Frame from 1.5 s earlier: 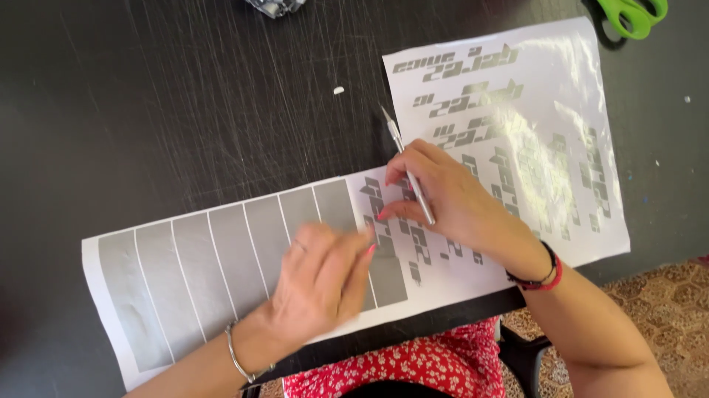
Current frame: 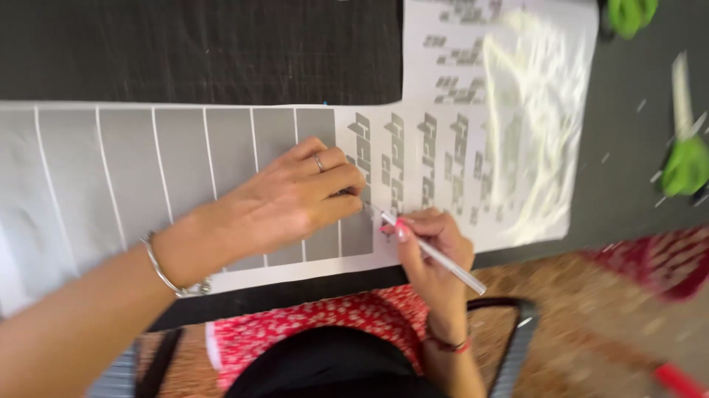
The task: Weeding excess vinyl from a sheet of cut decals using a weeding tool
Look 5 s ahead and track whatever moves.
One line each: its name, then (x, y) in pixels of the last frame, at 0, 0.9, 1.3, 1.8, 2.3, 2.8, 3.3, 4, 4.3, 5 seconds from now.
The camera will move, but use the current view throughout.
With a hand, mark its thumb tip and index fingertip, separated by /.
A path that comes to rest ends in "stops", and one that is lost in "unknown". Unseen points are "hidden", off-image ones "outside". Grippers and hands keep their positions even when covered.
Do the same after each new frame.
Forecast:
silver craft knife: (430, 250) (421, 249) (422, 248) (417, 245) (415, 245) (435, 258) (429, 262) (422, 263) (423, 262) (408, 247)
peeled strip of silver vinyl: (357, 221) (355, 233) (349, 220) (352, 210) (353, 231) (355, 232) (354, 238) (353, 237) (352, 236) (361, 235)
left hand: (343, 187)/(348, 207) (333, 216)/(345, 226) (341, 209)/(328, 216) (335, 202)/(330, 218) (342, 204)/(344, 221) (349, 224)/(322, 234) (359, 233)/(326, 240) (341, 210)/(338, 230) (340, 223)/(332, 237) (348, 226)/(346, 234)
right hand: (398, 228)/(404, 231) (395, 226)/(395, 235) (391, 227)/(394, 232) (391, 229)/(394, 232) (386, 226)/(387, 223) (403, 234)/(403, 241) (401, 238)/(403, 247) (392, 238)/(391, 247) (393, 239)/(392, 246) (367, 234)/(376, 226)

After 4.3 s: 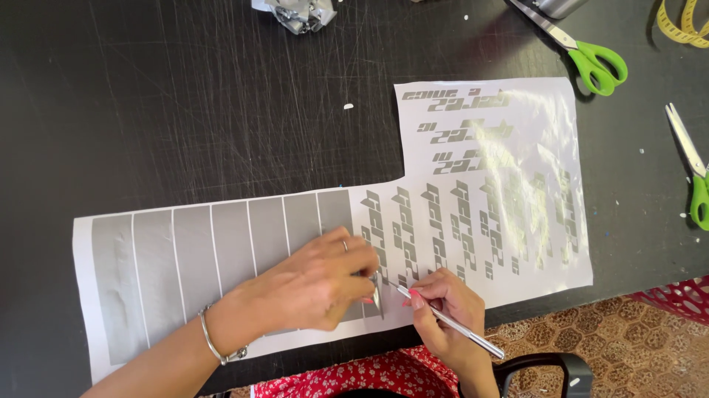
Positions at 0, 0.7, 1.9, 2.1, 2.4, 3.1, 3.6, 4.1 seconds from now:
silver craft knife: (445, 318) (429, 304) (432, 296) (438, 294) (438, 295) (399, 209) (386, 222) (385, 220)
peeled strip of silver vinyl: (374, 296) (383, 295) (382, 300) (386, 302) (383, 301) (394, 299) stops
left hand: (363, 284)/(357, 298) (370, 287)/(369, 294) (371, 317)/(379, 319) (386, 319)/(383, 314) (384, 323)/(390, 309) (395, 313)/(389, 309) stops
right hand: (413, 296)/(414, 304) (390, 293)/(397, 285) (407, 282)/(398, 270) (415, 279)/(402, 261) (415, 282)/(406, 264) (392, 236)/(390, 244) (383, 240)/(381, 248) (380, 239)/(382, 245)

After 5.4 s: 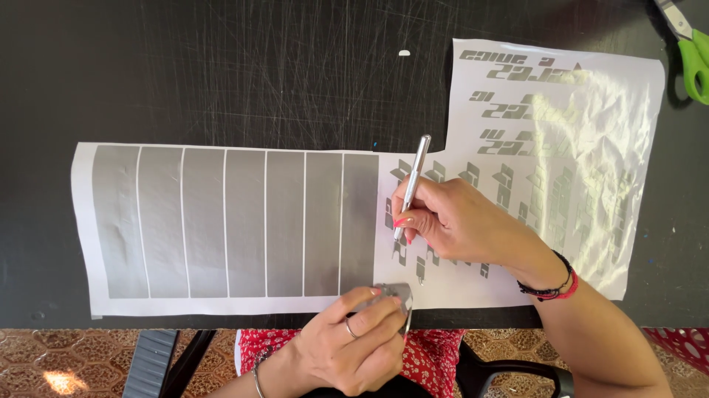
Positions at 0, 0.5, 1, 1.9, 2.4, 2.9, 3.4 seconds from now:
silver craft knife: (410, 192) (426, 178) (455, 312) (454, 313) (455, 313) (436, 312) (437, 310)
left hand: (399, 342)/(394, 334) (389, 348)/(384, 340) (385, 327)/(376, 342) (389, 325)/(376, 340) stops
right hand: (396, 213)/(401, 217) (415, 205)/(411, 210) (422, 295)/(425, 292) (424, 290)/(429, 291) (424, 289)/(429, 290) (406, 291)/(401, 264) (414, 290)/(404, 258)

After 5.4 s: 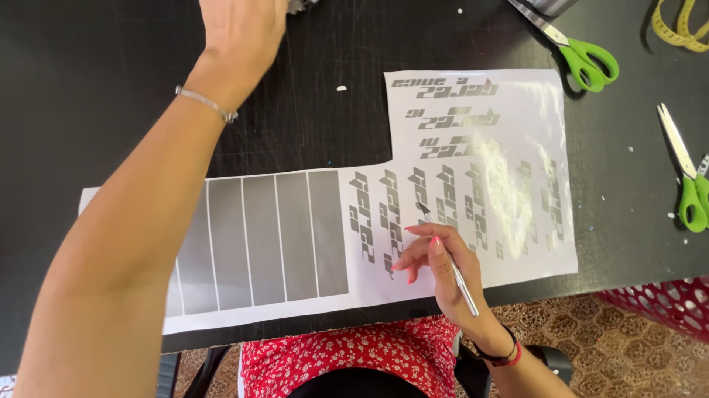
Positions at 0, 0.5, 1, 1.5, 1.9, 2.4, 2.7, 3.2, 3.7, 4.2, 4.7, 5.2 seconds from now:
silver craft knife: (452, 263) (451, 293) (388, 315) (389, 316) (389, 319) (414, 325) (417, 316) (413, 315) (408, 306) (450, 313) (430, 359) (400, 338)
left hand: (255, 5)/(267, 18) (345, 240)/(355, 231) (333, 246)/(350, 242) (334, 248)/(347, 244) (319, 245)/(360, 243) (329, 256)/(360, 253) (323, 250)/(364, 250) (326, 250)/(360, 249) (325, 243)/(358, 241) (330, 257)/(346, 263) (329, 250)/(361, 249) (354, 269)/(386, 268)
right hand: (436, 244)/(410, 233) (451, 269)/(438, 250) (369, 278)/(373, 283) (372, 279)/(371, 282) (373, 278)/(371, 283) (392, 289)/(393, 293) (402, 278)/(403, 282) (403, 274)/(399, 279) (395, 275)/(402, 262) (443, 274)/(438, 278) (402, 306)/(403, 308) (395, 293)/(392, 298)

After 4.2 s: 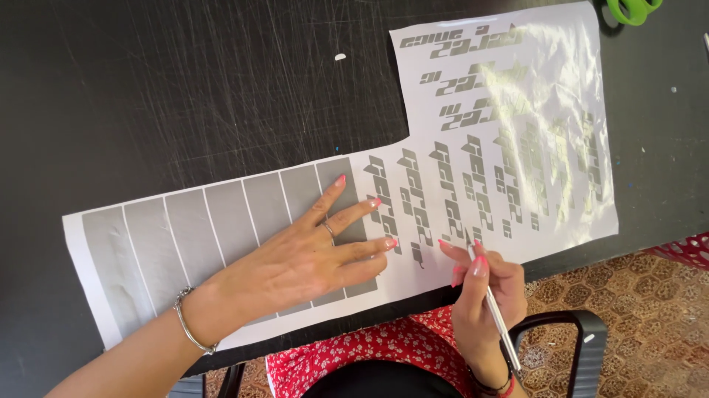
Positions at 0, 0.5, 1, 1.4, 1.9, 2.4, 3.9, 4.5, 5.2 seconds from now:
silver craft knife: (492, 303) (471, 349) (438, 333) (447, 323) (460, 314) (450, 306) (367, 152) (366, 174) (388, 188)
tiny silver vinyl scraps: hidden hidden hidden hidden hidden hidden (315, 125) (311, 128) (330, 164)
left hand: (355, 259)/(374, 265) (352, 251)/(390, 249) (382, 268)/(418, 264) (389, 270)/(433, 264) (336, 230)/(342, 218) outside (314, 167)/(344, 117) (222, 102)/(358, 120) (330, 172)/(335, 179)
right hand: (479, 261)/(473, 265) (433, 295)/(434, 297) (426, 284)/(425, 292) (428, 280)/(435, 281) (425, 279)/(423, 276) (414, 277)/(416, 267) (322, 136)/(337, 138) (340, 144)/(344, 155) (349, 167)/(366, 179)

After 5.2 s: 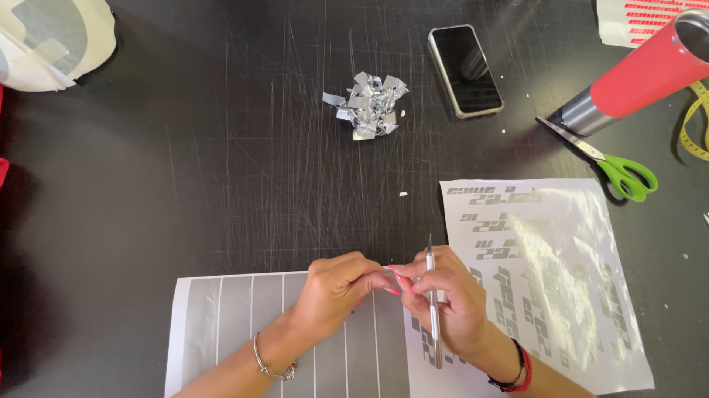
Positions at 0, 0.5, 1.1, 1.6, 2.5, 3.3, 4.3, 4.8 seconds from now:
silver craft knife: (433, 301) (424, 285) (456, 269) (441, 275) (449, 270) (458, 258) (431, 169) (484, 179)
tiny silver vinyl scraps: (388, 273) (375, 267) (411, 227) (380, 261) (393, 247) (408, 235) (396, 125) hidden
left hand: (385, 279)/(388, 285) (378, 263)/(370, 266) (340, 226)/(353, 219) (339, 227)/(359, 218) (342, 232)/(356, 235) (368, 258)/(383, 248) (376, 256)/(384, 261) (378, 255)/(385, 261)
right hand: (403, 278)/(417, 290) (390, 279)/(406, 284) (424, 239)/(439, 240) (398, 263)/(415, 256) (404, 246)/(419, 245) (420, 234)/(434, 234) (406, 139)/(409, 148) (370, 173)/(371, 172)

